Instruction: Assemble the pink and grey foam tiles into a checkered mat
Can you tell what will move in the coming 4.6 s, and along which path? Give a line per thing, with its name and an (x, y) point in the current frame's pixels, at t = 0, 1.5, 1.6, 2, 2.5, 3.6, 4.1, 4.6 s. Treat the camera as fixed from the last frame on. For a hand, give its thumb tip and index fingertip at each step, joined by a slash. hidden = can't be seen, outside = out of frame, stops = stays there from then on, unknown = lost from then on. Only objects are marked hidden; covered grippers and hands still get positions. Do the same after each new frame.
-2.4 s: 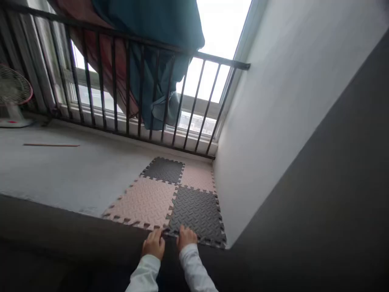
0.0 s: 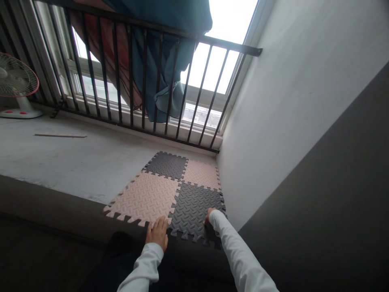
left hand: (162, 235)/(168, 220) (161, 230)/(174, 220) (164, 227)/(174, 219) (168, 225)/(174, 223) (168, 224)/(174, 223) (167, 221)/(173, 224) (160, 232)/(171, 223) (164, 229)/(161, 227)
right hand: (204, 225)/(206, 215) (178, 213)/(180, 200) (173, 212)/(175, 200) (170, 197)/(175, 190) (172, 186)/(179, 180) (202, 190)/(206, 188) (199, 217)/(203, 207) (198, 224)/(206, 209)

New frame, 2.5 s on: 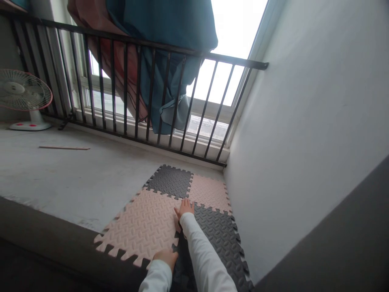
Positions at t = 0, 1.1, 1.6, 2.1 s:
left hand: (169, 259)/(177, 258) (168, 256)/(176, 259) (160, 273)/(173, 257) (165, 267)/(161, 263)
right hand: (175, 206)/(183, 199) (209, 212)/(215, 209) (207, 250)/(212, 235) (207, 261)/(215, 238)

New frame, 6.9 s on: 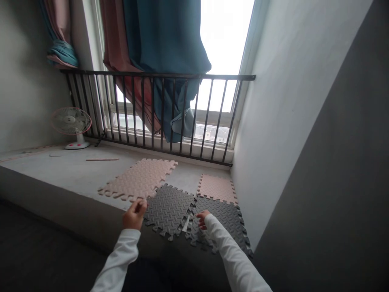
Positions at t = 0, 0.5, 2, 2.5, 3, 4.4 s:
pink foam tile: (140, 178) (165, 208) (165, 208) (166, 209) hidden (128, 204)
grey foam tile: (169, 209) hidden hidden hidden hidden (156, 197)
left hand: (144, 203)/(143, 202) (169, 236)/(168, 234) (175, 239)/(172, 241) (177, 240)/(174, 242) unknown
right hand: (197, 217)/(198, 217) (224, 237)/(226, 228) (220, 237)/(227, 227) stops

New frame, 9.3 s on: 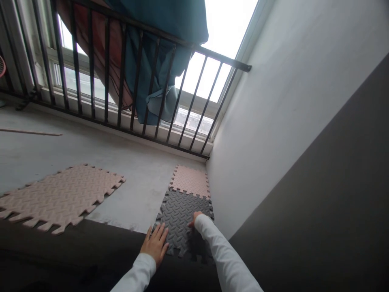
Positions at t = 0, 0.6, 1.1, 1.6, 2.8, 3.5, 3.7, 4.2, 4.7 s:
pink foam tile: (190, 181) (190, 180) (193, 171) (196, 161) (168, 208) (76, 189) (68, 193) stops

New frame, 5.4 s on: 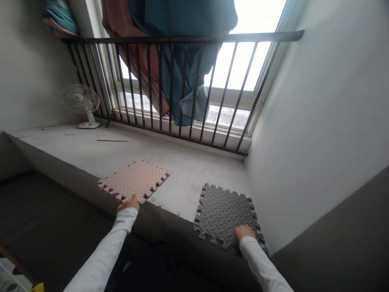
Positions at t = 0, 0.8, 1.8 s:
left hand: (136, 201)/(136, 199) (135, 203)/(137, 199) (207, 288)/(212, 289)
right hand: (242, 237)/(238, 233) (241, 233)/(238, 233) (236, 255)/(235, 258)

